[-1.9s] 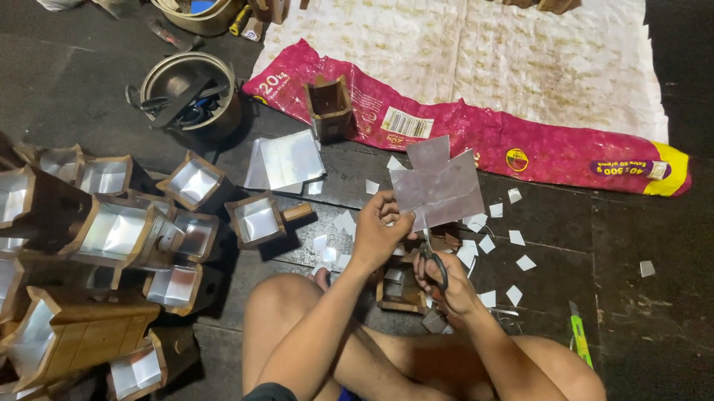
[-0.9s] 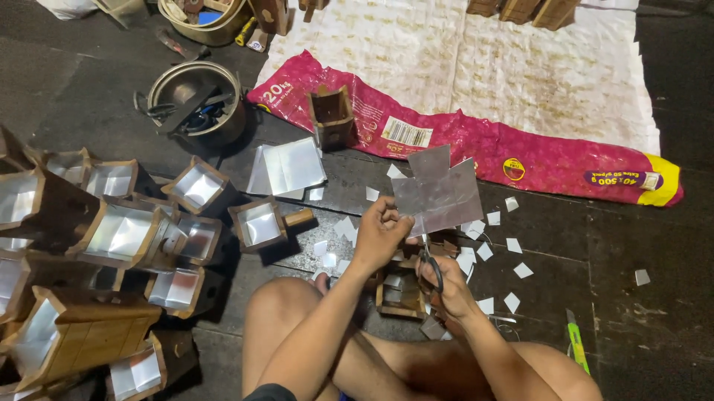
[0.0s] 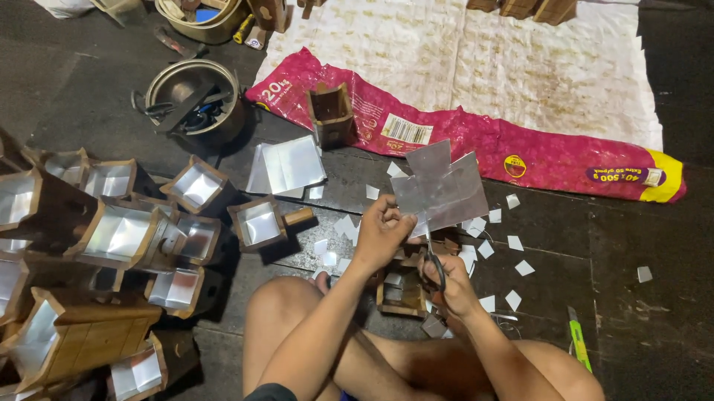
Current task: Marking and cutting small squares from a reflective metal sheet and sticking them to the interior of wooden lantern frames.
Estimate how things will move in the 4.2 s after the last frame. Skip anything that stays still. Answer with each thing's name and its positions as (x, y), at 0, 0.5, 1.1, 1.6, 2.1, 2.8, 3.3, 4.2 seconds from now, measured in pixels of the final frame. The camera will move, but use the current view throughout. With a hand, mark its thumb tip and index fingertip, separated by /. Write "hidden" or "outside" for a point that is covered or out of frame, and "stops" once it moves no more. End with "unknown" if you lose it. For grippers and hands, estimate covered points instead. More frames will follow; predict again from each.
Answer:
cross-shaped reflective metal sheet: (440, 190) (442, 192) (439, 190) (441, 208) (439, 218) (453, 210) (409, 190) (407, 189)
black-handled scissors: (432, 261) (433, 261) (431, 257) (490, 237) (479, 233) (490, 238) (467, 240) (433, 254)
left hand: (412, 217)/(407, 205) (413, 221)/(407, 209) (411, 217)/(406, 215) (407, 216)/(403, 215) (396, 236)/(399, 198) (423, 233)/(420, 203) (406, 214)/(397, 209) (407, 215)/(400, 209)
right hand: (425, 258)/(427, 283) (428, 257)/(426, 281) (419, 258)/(430, 282) (470, 236)/(486, 234) (457, 239)/(476, 238) (471, 238)/(485, 241) (448, 243)/(457, 247) (422, 260)/(424, 275)

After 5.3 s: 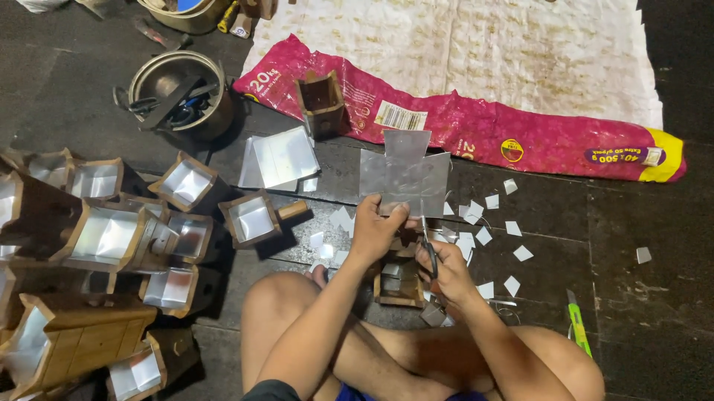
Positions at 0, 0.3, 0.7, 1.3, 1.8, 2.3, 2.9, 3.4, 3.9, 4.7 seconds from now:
cross-shaped reflective metal sheet: (405, 178) (403, 177) (411, 182) (411, 184) (409, 182) (409, 182) (409, 181) (433, 196) (428, 184) (408, 166)
black-handled scissors: (428, 247) (428, 246) (430, 248) (431, 250) (430, 249) (430, 247) (468, 226) (460, 233) (444, 238) (420, 249)
left hand: (405, 205)/(396, 206) (403, 204)/(392, 204) (411, 206)/(399, 203) (412, 208)/(402, 205) (415, 211)/(403, 207) (411, 207)/(402, 206) (396, 211)/(395, 208) (421, 220)/(417, 209) (410, 208)/(408, 199) (386, 194)/(384, 183)
right hand: (418, 249)/(417, 264) (417, 250)/(419, 263) (421, 249)/(422, 267) (424, 247)/(425, 266) (421, 246)/(423, 267) (420, 248)/(419, 260) (448, 235)/(450, 227) (437, 238)/(451, 231) (421, 243)/(433, 239) (409, 264)/(416, 272)

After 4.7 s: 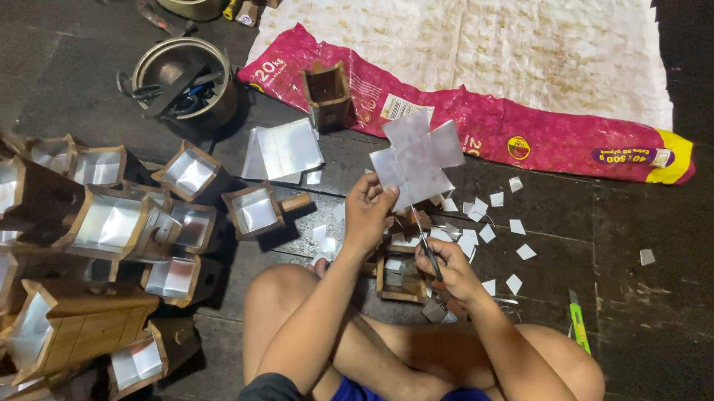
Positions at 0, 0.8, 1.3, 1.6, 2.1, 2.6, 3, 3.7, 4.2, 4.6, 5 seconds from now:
cross-shaped reflective metal sheet: (416, 160) (431, 170) (433, 169) (431, 169) (432, 168) (441, 175) (443, 176) (439, 173) (437, 173) (418, 163) (449, 221)
black-handled scissors: (426, 245) (433, 245) (433, 244) (433, 245) (433, 246) (435, 246) (437, 246) (435, 245) (434, 245) (437, 240) (471, 231)
left hand: (393, 188)/(391, 177) (411, 200)/(406, 188) (412, 199)/(407, 190) (414, 199)/(407, 190) (414, 199)/(407, 190) (418, 202)/(412, 195) (420, 204)/(414, 197) (418, 203)/(413, 195) (412, 202)/(408, 198) (402, 194)/(399, 198) (436, 225)/(428, 232)
right hand: (414, 259)/(421, 268) (422, 250)/(424, 263) (423, 249)/(423, 264) (422, 248)/(426, 266) (421, 249)/(429, 270) (425, 247)/(428, 266) (429, 246)/(428, 261) (422, 249)/(429, 267) (422, 249)/(430, 272) (428, 252)/(421, 248) (439, 236)/(482, 200)

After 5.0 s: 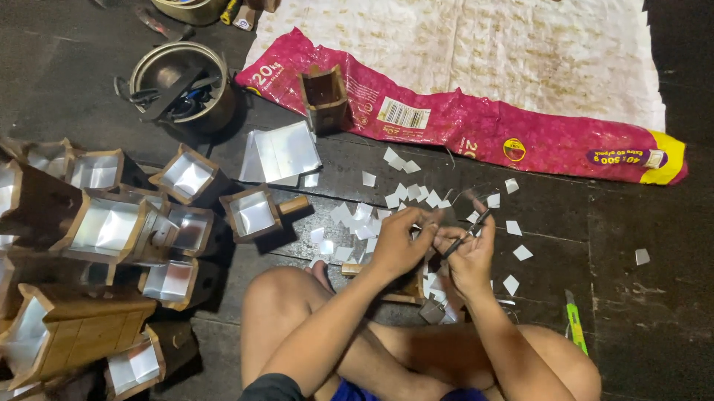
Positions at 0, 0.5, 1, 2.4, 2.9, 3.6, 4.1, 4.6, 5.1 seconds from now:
cross-shaped reflective metal sheet: (446, 223) (445, 223) (447, 217) (419, 187) (406, 184) (362, 153) (323, 140) (329, 140) (340, 141)
black-handled scissors: (467, 233) (459, 230) (440, 251) (502, 238) (443, 254) (464, 220) (458, 257) hidden hidden
unlined wooden lantern frame with handle: (402, 286) (402, 286) (402, 286) (402, 286) (402, 286) (402, 286) (402, 286) (392, 275) (397, 262)
left hand: (434, 226)/(425, 234) (427, 227)/(418, 229) (421, 232)/(413, 225) (395, 196)/(394, 193) (384, 209)/(373, 204) (343, 173)/(339, 170) (317, 162)/(305, 161) (319, 163)/(309, 161) (331, 163)/(321, 159)
right hand: (436, 238)/(479, 202) (432, 244)/(471, 209) (433, 251)/(441, 235) (473, 232)/(502, 253) (425, 241)/(438, 247) (456, 232)/(469, 228) (474, 269)/(479, 264) (415, 281)/(427, 276) (397, 245)/(395, 236)

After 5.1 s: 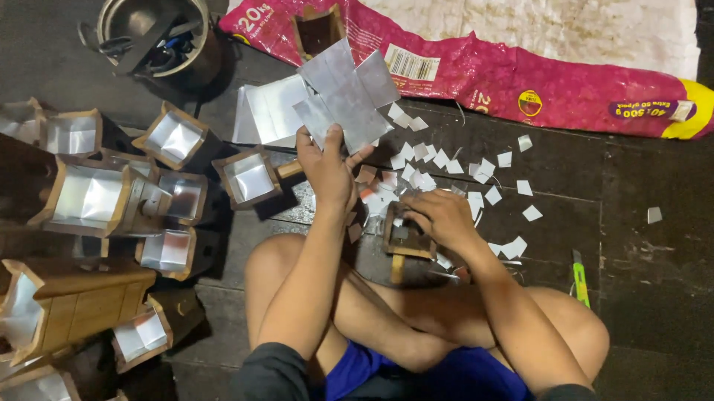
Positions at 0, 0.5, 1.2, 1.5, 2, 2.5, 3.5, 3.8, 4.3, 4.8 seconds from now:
cross-shaped reflective metal sheet: (345, 97) (340, 107) (350, 101) (345, 98) (369, 110) (418, 152) (427, 154) (434, 166) (466, 185) (461, 187)
small brown square template: hidden hidden hidden hidden hidden (460, 215) (507, 183) (502, 183) (464, 185) (459, 195)
left hand: (336, 123)/(324, 119) (332, 132)/(320, 130) (339, 127)/(326, 121) (340, 124)/(328, 120) (369, 136)/(354, 127) (408, 176)/(405, 149) (411, 162)/(409, 154) (422, 169)/(417, 156) (453, 188)/(449, 188) (452, 193)/(440, 190)
right hand: (405, 211)/(402, 202) (404, 217)/(407, 216) (470, 195)/(472, 195) (454, 285)/(468, 274) (456, 258)/(459, 246) (473, 227)/(473, 212) (518, 193)/(521, 189) (514, 191)/(519, 187) (453, 207)/(458, 200) (471, 206)/(524, 177)

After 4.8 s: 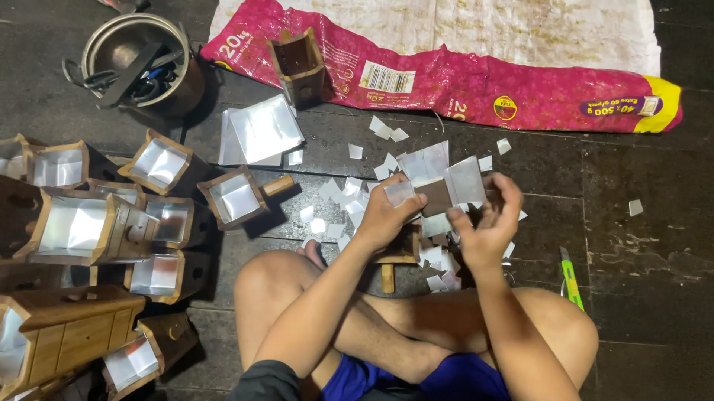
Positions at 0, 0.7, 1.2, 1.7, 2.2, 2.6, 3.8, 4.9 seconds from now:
cross-shaped reflective metal sheet: (435, 189) (439, 199) (439, 198) (438, 198) (438, 198) (438, 199) (439, 205) (429, 216)
small brown square template: (434, 197) (439, 204) (439, 204) (439, 204) (439, 204) (439, 204) (441, 209) (428, 210)
left hand: (426, 195)/(416, 193) (435, 207)/(421, 203) (437, 205)/(421, 203) (439, 205)/(422, 203) (438, 206)/(421, 203) (438, 207)/(420, 204) (439, 214)/(430, 218) (420, 206)/(403, 195)
right hand: (445, 207)/(494, 175) (441, 211)/(455, 206) (445, 210)/(455, 204) (446, 210)/(455, 202) (447, 210)/(457, 202) (446, 212)/(457, 204) (449, 208)/(453, 226) (438, 215)/(457, 199)

